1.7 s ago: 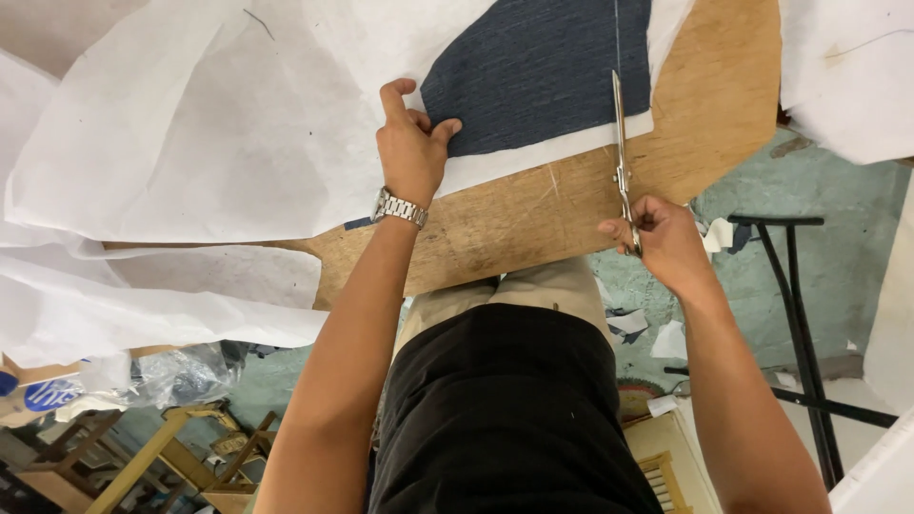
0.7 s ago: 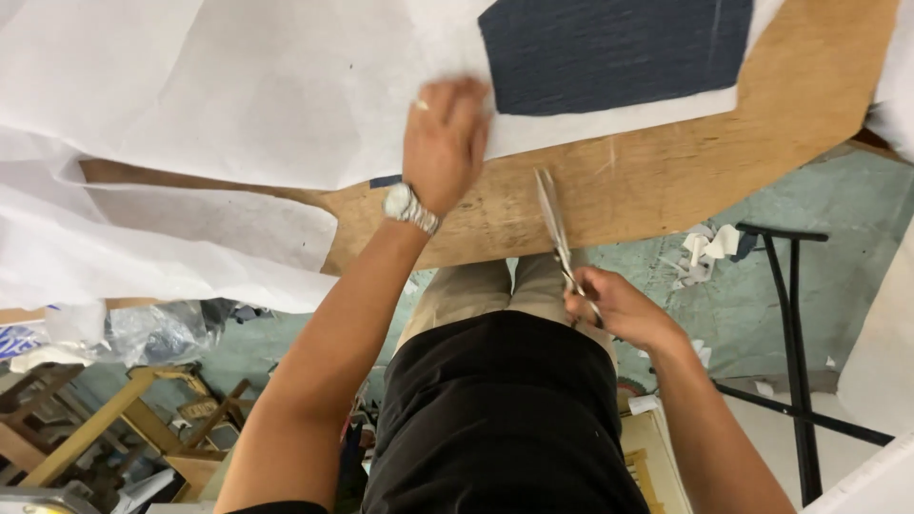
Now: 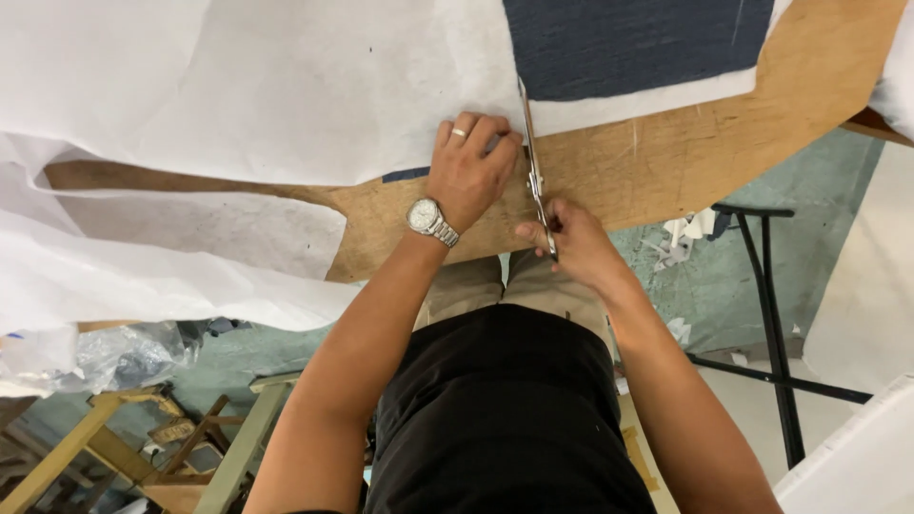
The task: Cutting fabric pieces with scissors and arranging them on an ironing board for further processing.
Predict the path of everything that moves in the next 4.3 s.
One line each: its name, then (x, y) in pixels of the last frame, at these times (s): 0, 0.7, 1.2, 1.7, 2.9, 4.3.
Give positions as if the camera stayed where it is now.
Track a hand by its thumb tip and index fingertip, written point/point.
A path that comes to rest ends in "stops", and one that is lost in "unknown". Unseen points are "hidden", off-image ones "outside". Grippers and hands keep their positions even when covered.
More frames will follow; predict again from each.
metal tailor's scissors: (536, 180) (538, 134) (526, 102) (505, 27) (751, 131) outside
left hand: (520, 138)/(515, 145) (516, 142)/(511, 143) (509, 146)/(510, 131) (506, 155)/(509, 133) (743, 39)/outside (756, 16)/outside
right hand: (516, 227)/(538, 235) (516, 180)/(542, 192) (502, 155)/(528, 171) (477, 63)/(509, 101) (731, 184)/(739, 191) outside

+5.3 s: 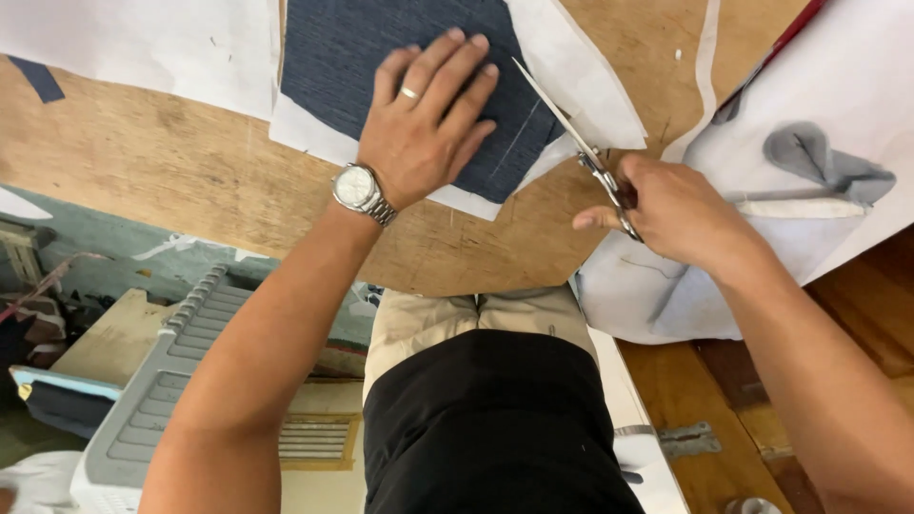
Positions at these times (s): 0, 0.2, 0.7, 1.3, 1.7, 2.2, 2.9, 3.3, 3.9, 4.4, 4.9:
metal tailor's scissors: (588, 157) (576, 152) (553, 125) (608, 60) (604, 19) (538, 23) (456, 6) (674, 65) (620, 227) (569, 229) (554, 216)
long white offcut with triangular end: (586, 79) (586, 79) (586, 79) (586, 79) (586, 79) (586, 79) (586, 79) (558, 14) (615, 114) stops
left hand: (497, 115)/(493, 69) (500, 108)/(495, 54) (497, 104)/(497, 47) (497, 108)/(493, 51) (492, 111)/(492, 57) (481, 108)/(484, 58) (488, 111)/(483, 57) (518, 88)/(505, 14) (502, 234)/(474, 214) (489, 213)/(476, 212) (470, 226)/(474, 222)
right hand: (574, 230)/(636, 208) (556, 225)/(617, 213) (517, 193)/(576, 192) (621, 143)/(681, 105) (642, 100)/(709, 31) (573, 106)/(630, 36) (487, 86)/(545, 21) (664, 161)/(707, 155) (656, 278)/(675, 265) (589, 291)/(612, 265) (571, 278)/(600, 247)

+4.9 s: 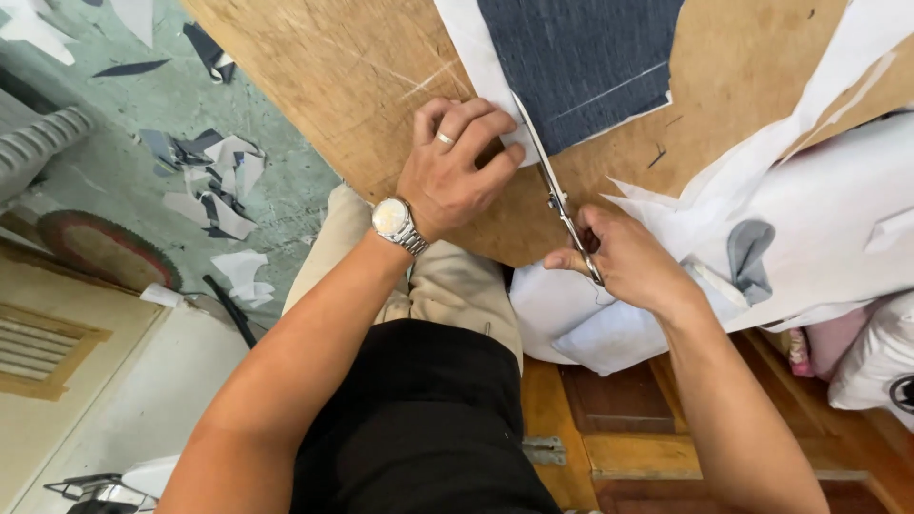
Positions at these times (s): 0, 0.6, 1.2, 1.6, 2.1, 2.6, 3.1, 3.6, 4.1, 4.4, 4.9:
metal tailor's scissors: (558, 197) (544, 162) (535, 129) (531, 127) (522, 107) (556, 158) (498, 77) (488, 31) (479, 25) (574, 167) (664, 129)
denim piece with white backing: (586, 60) (586, 60) (586, 60) (586, 60) (586, 60) (586, 60) (586, 60) (586, 60) (586, 60) (586, 60) outside
narrow white strip: (486, 71) (486, 71) (486, 71) (486, 71) (486, 71) (486, 71) (486, 71) (486, 71) (486, 71) (352, 38) outside
left hand: (520, 153)/(518, 153) (479, 32)/outside (477, 28)/outside (473, 17)/outside (467, 7)/outside outside (462, 5)/outside (461, 13)/outside (453, 6)/outside outside outside
right hand: (549, 264)/(580, 247) (529, 223)/(577, 220) (515, 188)/(570, 189) (524, 177)/(557, 187) (488, 173)/(544, 178) (549, 212)/(559, 193) (465, 139)/(523, 154) (439, 98)/(509, 117) (430, 97)/(492, 122) (543, 228)/(562, 233) (604, 168)/(629, 181)

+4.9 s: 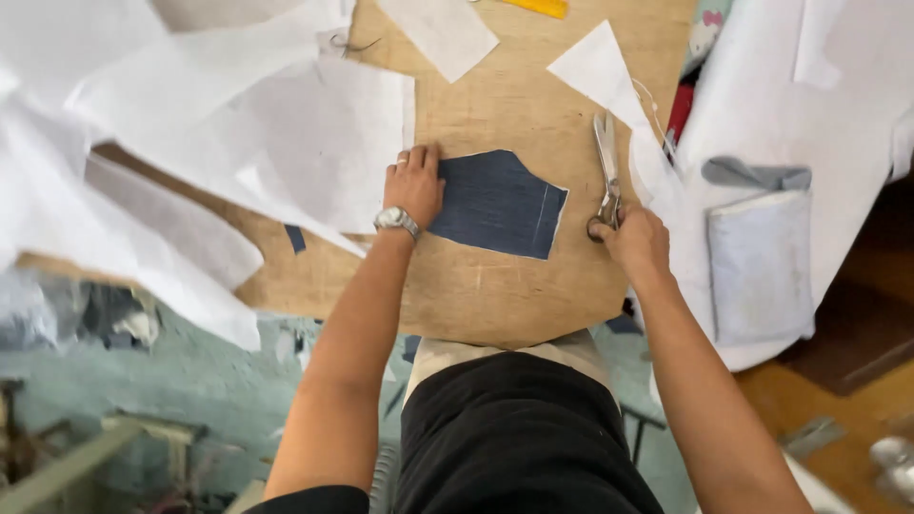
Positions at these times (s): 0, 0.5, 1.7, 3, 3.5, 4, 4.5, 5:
metal tailor's scissors: (608, 186) (587, 182) (600, 181) stops
denim piece with white backing: (493, 203) (480, 205) (528, 206) (517, 135) stops
large white interfacing sheet: (214, 128) (214, 128) (214, 128) outside outside stops
narrow white strip: (317, 228) (317, 228) (317, 228) (317, 228) (317, 228) (99, 129) (16, 83) (16, 83)
wide curved white strip: (440, 31) (440, 31) (440, 31) outside (331, 85) (312, 67) (369, 182) (335, 204)
small blue fabric scrap: (296, 238) (296, 238) (296, 238) (296, 238) (296, 238) (73, 78) (24, 44) hidden
left hand: (442, 180)/(434, 146) (476, 200)/(468, 187) (520, 238)/(514, 209) outside (143, 90)/(138, 30) (71, 130)/(83, 96) (307, 148)/(309, 97) (267, 191)/(238, 147)
right hand: (592, 231)/(617, 221) (584, 231)/(601, 228) (515, 210)/(524, 206) (373, 35)/(408, 5) (366, 180)/(387, 155) (351, 161)/(365, 127) (419, 304)/(436, 268) (439, 235)/(449, 202)

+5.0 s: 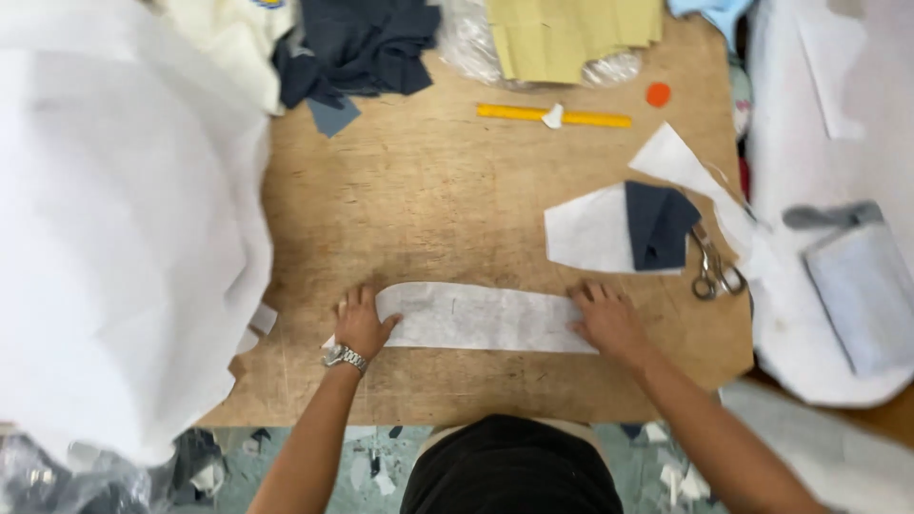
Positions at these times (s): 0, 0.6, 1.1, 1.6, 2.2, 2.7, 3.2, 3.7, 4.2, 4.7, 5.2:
denim piece with white backing: (624, 228) (624, 228) (624, 228) (624, 228) (624, 228) (624, 228) (624, 228) (620, 229) (613, 223) (685, 339) (775, 483)
large white interfacing sheet: (121, 228) (138, 222) (140, 223) (170, 219) stops
wide curved white strip: (478, 317) (465, 311) (371, 174) (371, 174) (433, 228) (490, 302) (519, 299) stops
crumpled dark navy fabric: (364, 50) (364, 50) (364, 50) outside (372, 34) stops
left hand: (402, 317)/(373, 283) (240, 242)/(226, 182) (198, 228)/(193, 221) (360, 25)/(311, 15) (405, 259)/(387, 229) (385, 308)/(376, 286) (491, 273)/(474, 244) (572, 234)/(540, 212) (619, 228)/(581, 201) unknown
right hand: (573, 326)/(572, 294) (586, 316)/(591, 304) (387, 68)/(375, 42) outside (484, 194)/(487, 170) (574, 342)/(580, 321) (670, 232)/(683, 227) (633, 268)/(641, 241) (704, 395)/(703, 383) outside outside

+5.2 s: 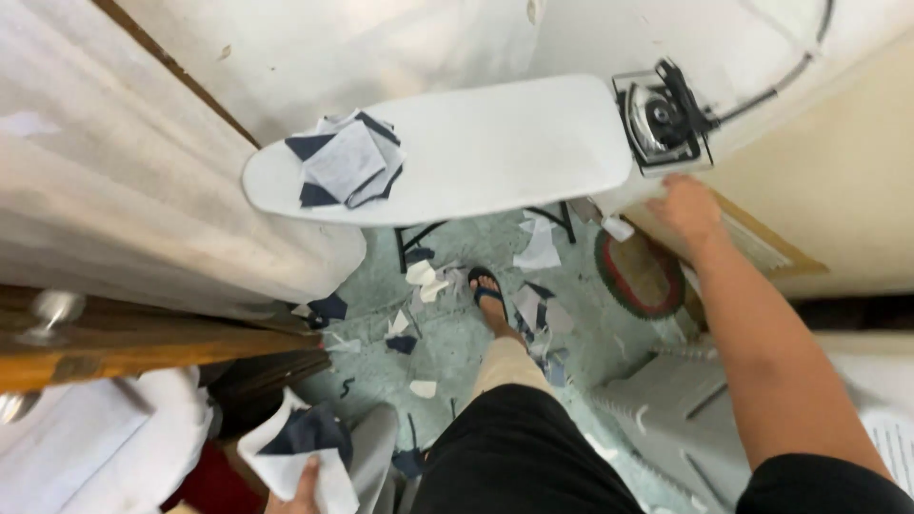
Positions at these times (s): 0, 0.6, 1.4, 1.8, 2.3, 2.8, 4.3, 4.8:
denim piece with white backing: (303, 445) (306, 448) outside outside outside outside (493, 160) (492, 175)
left hand: (316, 467)/(306, 471) (306, 437)/(299, 453) outside outside outside outside (395, 176)/(386, 169) (448, 182)/(438, 177)
right hand: (642, 200)/(664, 184) (611, 135)/(613, 114) (311, 462)/(320, 437) outside outside outside (499, 164)/(508, 165) (532, 167)/(547, 168)

